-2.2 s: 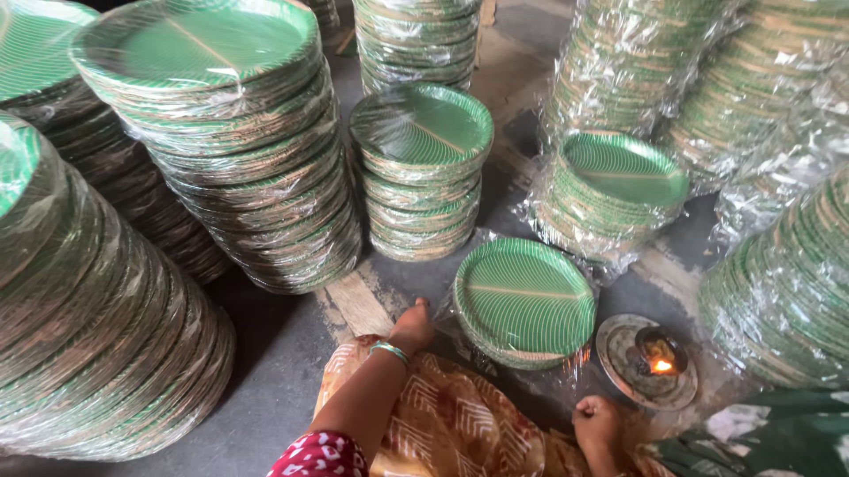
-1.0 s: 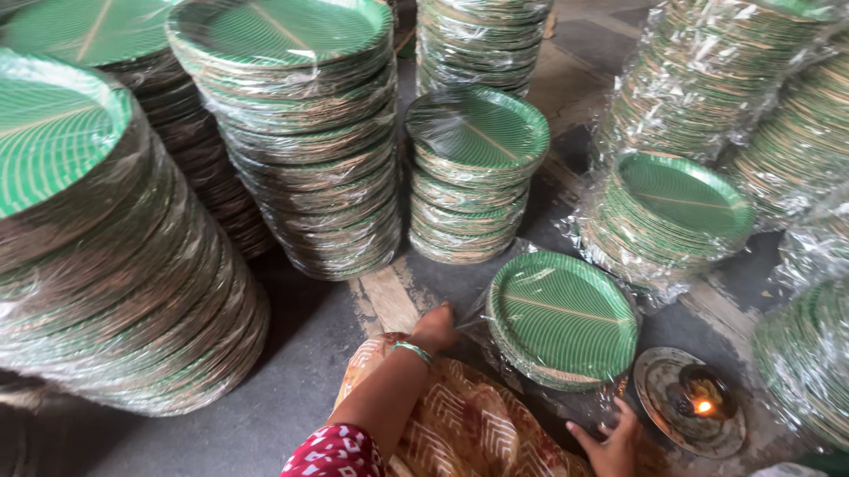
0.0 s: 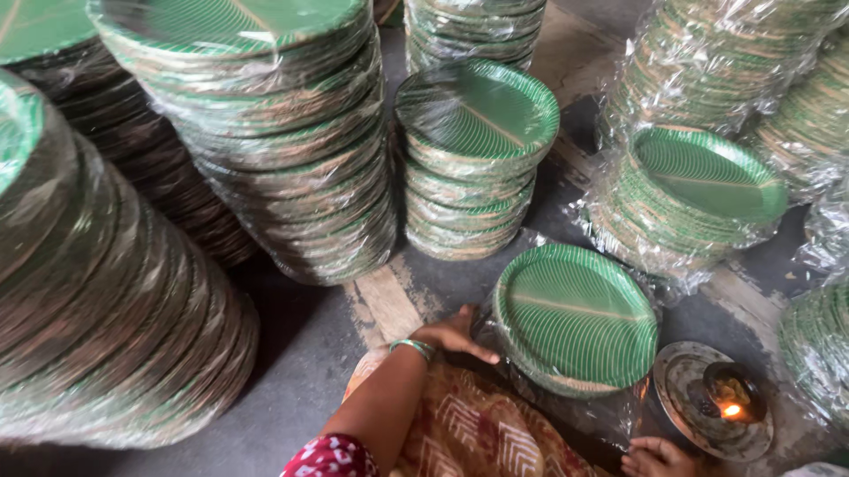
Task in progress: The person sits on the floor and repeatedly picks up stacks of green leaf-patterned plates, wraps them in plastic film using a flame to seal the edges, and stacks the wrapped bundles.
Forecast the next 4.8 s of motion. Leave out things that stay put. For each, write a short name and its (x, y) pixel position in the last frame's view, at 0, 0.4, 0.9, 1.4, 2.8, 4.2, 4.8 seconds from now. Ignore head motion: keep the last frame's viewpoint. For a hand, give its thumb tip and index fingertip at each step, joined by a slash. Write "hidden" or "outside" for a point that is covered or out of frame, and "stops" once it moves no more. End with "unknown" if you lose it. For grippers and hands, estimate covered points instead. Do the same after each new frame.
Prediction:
plastic-wrapped bundle of green leaf-patterned plates: (576, 319) (575, 305) (577, 321) (550, 294) (590, 348) (624, 362) (612, 374)
left hand: (493, 353)/(470, 308) (516, 269)/(472, 253) (519, 326)/(506, 330) (485, 308)/(482, 325) (578, 267)/(571, 267) (664, 316)/(649, 310) (540, 281)/(541, 297)
right hand: (627, 438)/(626, 431) (642, 361)/(666, 368) (598, 367)/(615, 365) (608, 364)/(605, 365) (679, 372)/(678, 370) (645, 335)/(646, 327) (717, 381)/(708, 372)

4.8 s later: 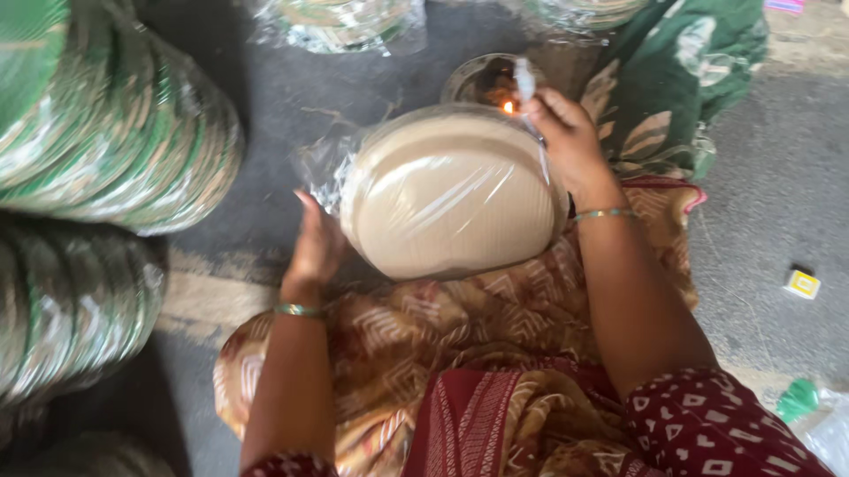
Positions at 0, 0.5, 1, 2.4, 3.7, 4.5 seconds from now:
plastic-wrapped bundle of green leaf-patterned plates: (451, 193) (443, 190) (427, 204) (486, 230) (426, 190) (410, 230)
left hand: (308, 184)/(342, 180) (381, 217)/(353, 192) (356, 223)/(325, 181) (245, 152)/(243, 127) (341, 110)/(341, 118) (355, 132)/(364, 138)
right hand: (532, 108)/(520, 104) (525, 134)/(520, 137) (521, 172)/(524, 147) (504, 95)/(510, 103) (516, 140)/(523, 126) (432, 171)/(436, 159)

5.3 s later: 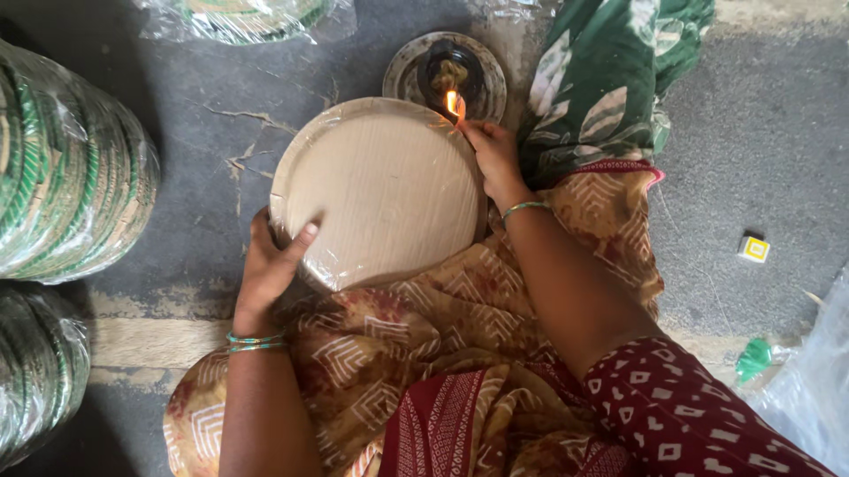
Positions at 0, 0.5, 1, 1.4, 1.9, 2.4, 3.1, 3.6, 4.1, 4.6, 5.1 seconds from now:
plastic-wrapped bundle of green leaf-patterned plates: (377, 193) (301, 234) outside outside stops
plastic-wrapped bundle of green leaf-patterned plates: hidden hidden outside outside outside (74, 13) hidden hidden outside outside outside
left hand: (319, 225)/(284, 206) (266, 297)/(161, 230) (76, 262)/outside (142, 214)/(34, 206) (152, 209)/(103, 188) (181, 240)/(147, 216) outside outside (11, 313)/outside outside outside
right hand: (466, 123)/(461, 127) (433, 171)/(415, 131) outside (215, 15)/outside outside unknown

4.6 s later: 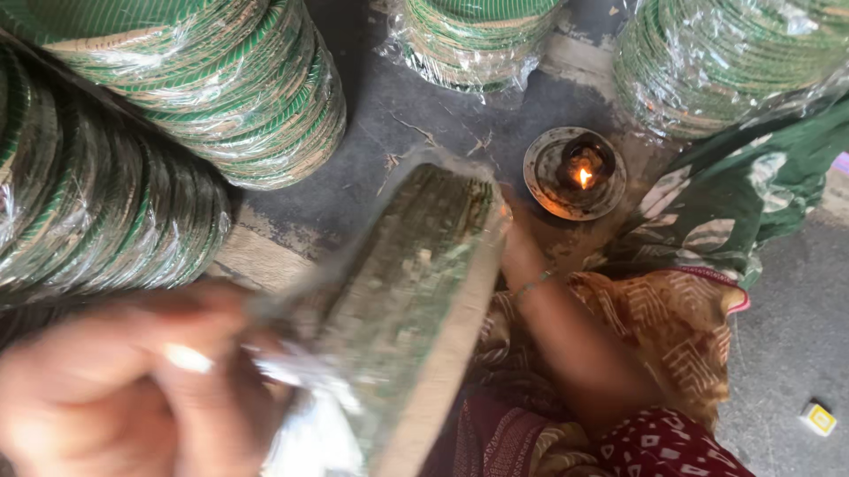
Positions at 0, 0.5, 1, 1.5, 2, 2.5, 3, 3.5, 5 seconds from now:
plastic-wrapped bundle of green leaf-patterned plates: (405, 318) (457, 143) (427, 168) (427, 173) (440, 182) (461, 218) (472, 70) (533, 206) (574, 226)
left hand: (214, 318)/(224, 308) (265, 123)/(271, 122) (338, 273)/(339, 266) (353, 183)/(305, 204) (376, 232)/(380, 249) (350, 260)/(350, 249) (344, 142)/(345, 132) (435, 155)/(431, 154) (467, 171)/(466, 182)
right hand: (477, 199)/(472, 188) (572, 116)/(584, 115) (523, 256)/(527, 251) (485, 203)/(513, 199) (509, 217)/(511, 229) (571, 233)/(555, 224) (531, 178)/(525, 182) (571, 192)/(567, 197) (495, 200)/(499, 190)

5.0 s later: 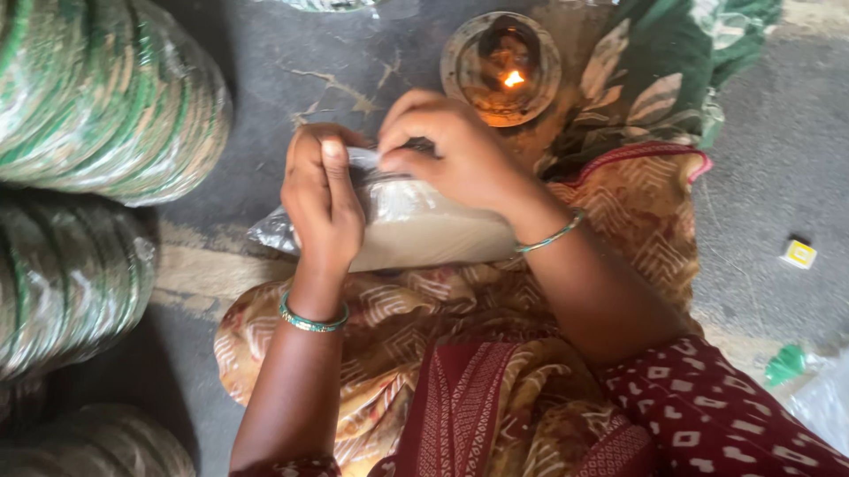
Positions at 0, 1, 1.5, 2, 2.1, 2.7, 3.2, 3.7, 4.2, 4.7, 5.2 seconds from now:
plastic-wrapped bundle of green leaf-patterned plates: (411, 219) (445, 161) (414, 186) (365, 128) (364, 124) (371, 118) outside (414, 167) (455, 163) (411, 179) (389, 208)
left hand: (333, 136)/(347, 145) (389, 189)/(356, 180) (345, 209)/(310, 154) (372, 247)/(352, 196) (364, 230)/(324, 175) (315, 213)/(315, 205) (189, 104)/(175, 70) (311, 104)/(306, 108) (375, 89)/(369, 94) (319, 88)/(324, 98) (398, 133)/(386, 122)
right hand: (385, 159)/(386, 145) (536, 97)/(533, 100) (518, 158)/(525, 138) (488, 124)/(480, 101) (467, 155)/(469, 128) (476, 164)/(482, 159) (486, 49)/(482, 70) (509, 102)/(510, 97) (548, 94)/(568, 90) (512, 153)/(512, 116) (427, 162)/(420, 142)

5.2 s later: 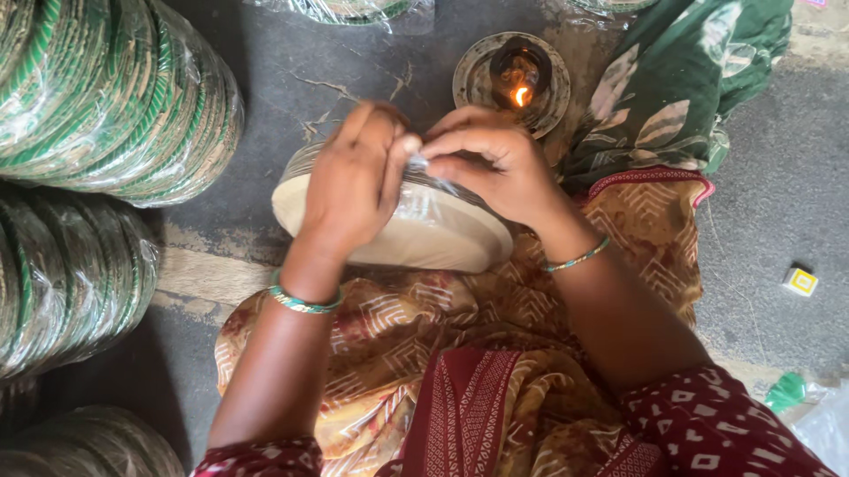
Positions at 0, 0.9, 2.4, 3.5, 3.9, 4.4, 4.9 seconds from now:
plastic-wrapped bundle of green leaf-patterned plates: (394, 215) (445, 169) outside hidden hidden hidden hidden
plastic-wrapped bundle of green leaf-patterned plates: hidden hidden outside (486, 65) (352, 117) (361, 112) (357, 136)
left hand: (410, 141)/(399, 130) (384, 183)/(363, 167) (289, 162)/(232, 122) (272, 185)/(299, 153) (171, 152)/(188, 148) (290, 199)/(264, 205) (319, 206)/(323, 213)
right hand: (434, 171)/(429, 151) (542, 116)/(539, 121) (364, 27)/outside outside (529, 48)/(516, 6) (481, 165)/(485, 145) (436, 186)/(441, 201)

